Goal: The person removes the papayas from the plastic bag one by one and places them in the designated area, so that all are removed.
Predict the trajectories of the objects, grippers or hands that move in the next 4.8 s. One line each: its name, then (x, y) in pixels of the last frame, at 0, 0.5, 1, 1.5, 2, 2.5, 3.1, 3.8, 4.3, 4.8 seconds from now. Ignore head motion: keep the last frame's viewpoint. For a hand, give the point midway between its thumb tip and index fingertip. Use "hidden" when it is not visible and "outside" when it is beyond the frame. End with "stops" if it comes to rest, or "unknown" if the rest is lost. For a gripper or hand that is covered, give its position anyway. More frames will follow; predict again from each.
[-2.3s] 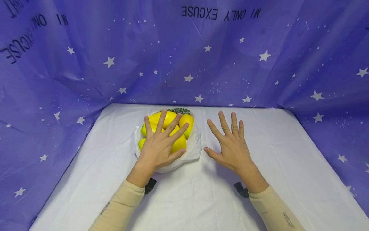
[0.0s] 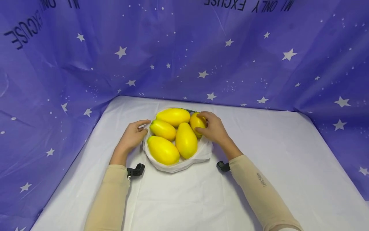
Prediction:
small yellow papaya: (198, 124) (197, 125) (202, 123) (214, 117) (223, 119) (227, 124) (225, 125) stops
right hand: (196, 122) (194, 123) (198, 119) (211, 113) (221, 115) (226, 120) (224, 121) (222, 117) (210, 112) (195, 121)

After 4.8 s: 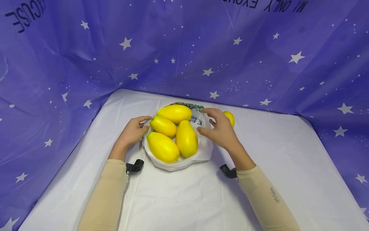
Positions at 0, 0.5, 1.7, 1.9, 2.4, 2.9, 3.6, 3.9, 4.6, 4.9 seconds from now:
large yellow papaya: (187, 139) (187, 138) (195, 131) (200, 128) (216, 120) (233, 117) (248, 122) (250, 127) stops
right hand: (198, 120) (184, 137) (193, 133) (199, 130) (216, 121) (233, 118) (248, 121) (251, 125) stops

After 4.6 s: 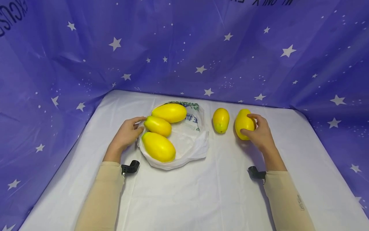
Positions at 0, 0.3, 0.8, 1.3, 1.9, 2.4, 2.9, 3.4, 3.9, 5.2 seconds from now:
large yellow papaya: (244, 124) (244, 124) (239, 123) (236, 122) stops
large yellow papaya: (159, 147) (159, 147) (159, 147) (159, 147) (159, 147) (159, 147) (159, 147) (158, 146) (157, 146) (179, 136)
right hand: (246, 123) (245, 122) (243, 119) (228, 115) (196, 116) (180, 122) (163, 138) (156, 150) (155, 150) (179, 139)

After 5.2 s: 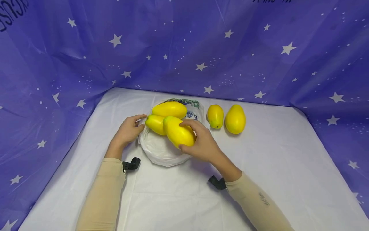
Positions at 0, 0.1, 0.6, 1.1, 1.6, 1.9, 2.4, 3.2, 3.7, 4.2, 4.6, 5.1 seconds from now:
large yellow papaya: (179, 133) (184, 130) (208, 115) (227, 110) (244, 109) (255, 110) (260, 118) (257, 121) stops
right hand: (179, 136) (184, 133) (208, 118) (228, 112) (245, 109) (257, 109) (263, 116) (260, 118) (260, 109) (238, 103) (216, 104) (191, 106)

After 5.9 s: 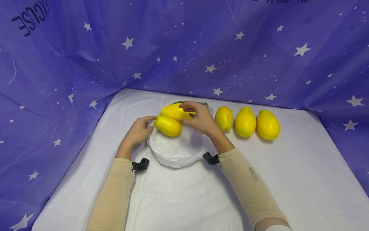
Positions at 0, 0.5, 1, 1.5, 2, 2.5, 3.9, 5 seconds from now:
small yellow papaya: (168, 126) (167, 126) (169, 128) (187, 119) (218, 110) (243, 107) (290, 129) (287, 129)
right hand: (179, 114) (168, 127) (170, 129) (189, 120) (221, 110) (245, 107) (293, 126) (285, 113)

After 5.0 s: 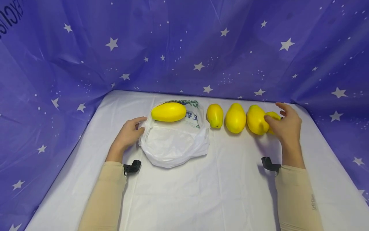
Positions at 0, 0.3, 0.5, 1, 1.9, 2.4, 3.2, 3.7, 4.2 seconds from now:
long yellow papaya: (169, 112) (169, 112) (169, 112) (169, 112) (169, 112) (168, 112) (167, 118) (167, 122) (184, 111)
right hand: (272, 108) (256, 106) (244, 105) (212, 105) (175, 106) (167, 112) (167, 120) (169, 123) (186, 111)

